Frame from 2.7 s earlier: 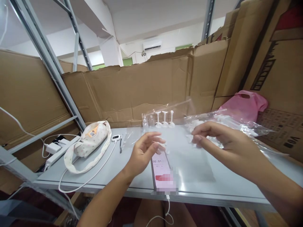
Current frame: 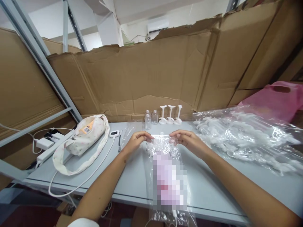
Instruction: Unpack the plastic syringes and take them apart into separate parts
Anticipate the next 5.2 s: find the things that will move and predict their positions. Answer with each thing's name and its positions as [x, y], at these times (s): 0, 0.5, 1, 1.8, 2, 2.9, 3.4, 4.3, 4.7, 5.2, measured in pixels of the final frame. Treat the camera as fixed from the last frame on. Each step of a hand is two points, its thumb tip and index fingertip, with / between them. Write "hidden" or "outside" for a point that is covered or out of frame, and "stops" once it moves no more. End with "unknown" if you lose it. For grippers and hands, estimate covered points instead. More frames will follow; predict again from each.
clear plastic bag: [168, 177] [168, 174] [169, 184] [178, 181] [178, 178] [140, 120] [133, 145] [133, 139] [132, 140] [132, 138]
left hand: [149, 137]/[153, 140] [151, 138]/[150, 133] [159, 154]/[159, 153] [154, 146]/[153, 148] [152, 140]/[152, 141] [131, 123]/[129, 122] [131, 144]/[133, 147] [134, 141]/[140, 142] [126, 146]/[130, 147] [129, 143]/[136, 143]
right hand: [175, 134]/[170, 137] [171, 138]/[168, 135] [166, 151]/[158, 148] [172, 140]/[173, 144] [176, 135]/[176, 139] [181, 131]/[176, 128] [171, 150]/[165, 150] [147, 138]/[148, 135] [195, 137]/[190, 128] [222, 143]/[209, 129]

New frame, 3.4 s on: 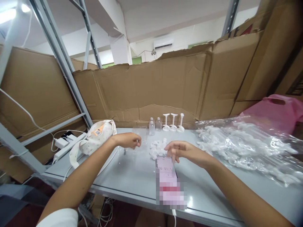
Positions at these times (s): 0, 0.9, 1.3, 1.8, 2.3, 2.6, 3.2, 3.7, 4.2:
clear plastic bag: [140, 142] [138, 139] [138, 142] [137, 136] stops
clear plastic bag: hidden hidden [229, 131] [229, 131] [233, 129] [202, 132] [181, 134] [182, 134] [183, 139]
clear syringe barrel: hidden hidden hidden hidden hidden [210, 140] [187, 139] [191, 138] [193, 145]
white syringe plunger with cap: hidden hidden hidden hidden hidden [178, 134] [169, 136] [171, 136] [172, 144]
white syringe nozzle: hidden hidden hidden hidden hidden [246, 146] [204, 143] [209, 143] [212, 147]
bunch of small white nozzles: hidden hidden hidden hidden [214, 122] [213, 126] [192, 128] [192, 128] [196, 133]
left hand: [137, 145]/[139, 148] [140, 143]/[145, 144] [132, 148]/[136, 149] [135, 145]/[141, 146] [160, 146]/[164, 141] [163, 136]/[164, 131] [157, 133]/[153, 130] [148, 130]/[152, 134] [158, 148]/[163, 140]
right hand: [170, 150]/[166, 151] [151, 140]/[152, 138] [195, 143]/[191, 135] [222, 150]/[210, 137] [227, 120]/[224, 120] [224, 121]/[223, 128] [194, 131]/[191, 130] [200, 132]/[198, 132] [204, 135]/[197, 132]

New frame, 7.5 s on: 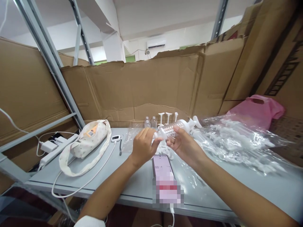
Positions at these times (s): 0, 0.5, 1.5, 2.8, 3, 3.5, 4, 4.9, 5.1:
clear syringe barrel: [169, 131] [176, 133] [177, 129] [173, 128] [178, 124] [183, 123] [176, 128] [166, 136] [161, 133]
white syringe plunger with cap: [189, 125] [200, 126] [197, 122] [194, 123] [197, 120] [201, 120] [191, 122] [182, 127] [179, 124]
white syringe nozzle: [155, 136] [155, 139] [160, 135] [159, 133] [161, 129] [153, 133] hidden hidden hidden
left hand: [162, 138]/[157, 138] [162, 139]/[158, 147] [161, 131]/[162, 142] [160, 125]/[157, 138] [166, 131]/[161, 127] [158, 132]/[155, 136] [162, 138]/[161, 128] [169, 143]/[168, 139] [161, 141]/[158, 131]
right hand: [173, 126]/[175, 133] [176, 139]/[172, 136] [177, 131]/[175, 131] [174, 133]/[172, 131] [179, 126]/[177, 127] [183, 124]/[183, 126] [177, 129]/[178, 130] [180, 129]/[172, 126] [179, 121]/[175, 122]

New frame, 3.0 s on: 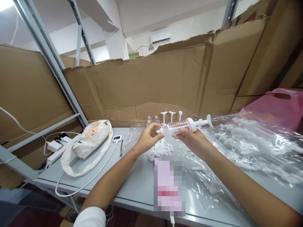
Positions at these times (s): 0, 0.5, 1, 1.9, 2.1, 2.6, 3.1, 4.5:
clear plastic bag: [205, 179] [205, 179] [205, 179] [205, 179] [205, 179] [205, 179] [205, 179] [211, 169]
clear syringe barrel: [177, 127] [183, 125] [176, 131] [164, 140] [158, 137] [151, 125] [155, 122] [155, 127]
white syringe plunger with cap: [199, 123] [204, 122] [193, 124] [181, 131] [177, 126] [190, 118] [185, 121] [184, 121]
white syringe nozzle: [160, 131] [153, 134] hidden hidden hidden hidden hidden hidden
bunch of small white nozzles: [211, 186] [211, 186] [211, 186] [211, 186] [211, 186] [211, 186] [211, 186] [211, 174]
left hand: [166, 133]/[161, 129] [158, 133]/[155, 138] [161, 141]/[161, 129] [168, 148]/[168, 142] [160, 145]/[157, 133] [153, 128]/[155, 120] [156, 125]/[159, 121] [187, 142]/[184, 143]
right hand: [180, 128]/[178, 129] [184, 126]/[184, 128] [178, 131]/[180, 132] [180, 132]/[173, 128] [180, 122]/[175, 123] [188, 111]/[190, 115] [186, 119]/[185, 120] [226, 165]/[231, 160]

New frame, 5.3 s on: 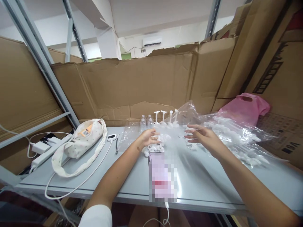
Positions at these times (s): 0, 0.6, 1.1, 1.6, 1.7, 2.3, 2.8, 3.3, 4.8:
clear plastic bag: [182, 129] [182, 120] [195, 112] [169, 173] [169, 174] [162, 144] [169, 138] [129, 128] [129, 138]
bunch of small white nozzles: [163, 139] [159, 143] hidden hidden hidden hidden hidden hidden hidden
left hand: [156, 129]/[156, 132] [155, 133]/[155, 133] [156, 124]/[153, 117] [157, 127]/[155, 133] [156, 130]/[154, 136] [154, 143]/[152, 148] [152, 166]/[158, 152] [125, 139]/[124, 134] [166, 144]/[167, 143]
right hand: [191, 130]/[187, 127] [194, 121]/[187, 118] [208, 116]/[204, 110] [179, 138]/[174, 141] [179, 136]/[179, 141] [186, 133]/[178, 133] [181, 145]/[180, 150] [180, 153]/[176, 149] [197, 145]/[205, 149]

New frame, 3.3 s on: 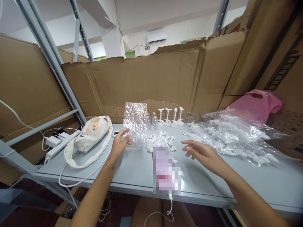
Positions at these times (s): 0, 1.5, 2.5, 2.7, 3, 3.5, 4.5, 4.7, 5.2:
clear plastic bag: [135, 123] [136, 132] [136, 132] [136, 132] [136, 132] [136, 132] [136, 132] [136, 132] hidden
clear plastic bag: [218, 136] [214, 138] [212, 134] [201, 132] [184, 134] [188, 128] [183, 112] [181, 102] [137, 125]
clear syringe with white plunger: hidden hidden [201, 130] [193, 129] [177, 128] [147, 125] [133, 128] [131, 124] [114, 115]
left hand: [131, 134]/[130, 130] [170, 140]/[172, 139] [176, 127]/[173, 129] [173, 132]/[174, 128] [167, 131]/[167, 123] [142, 124]/[139, 125] [132, 135]/[130, 134] [129, 131]/[126, 131] [116, 123]/[112, 125]
right hand: [185, 148]/[180, 145] [202, 142]/[210, 146] [220, 130]/[228, 124] [211, 124]/[215, 116] [195, 129]/[197, 120] [203, 121]/[202, 119] [187, 105]/[188, 105] [190, 97]/[190, 96] [151, 108]/[152, 105]

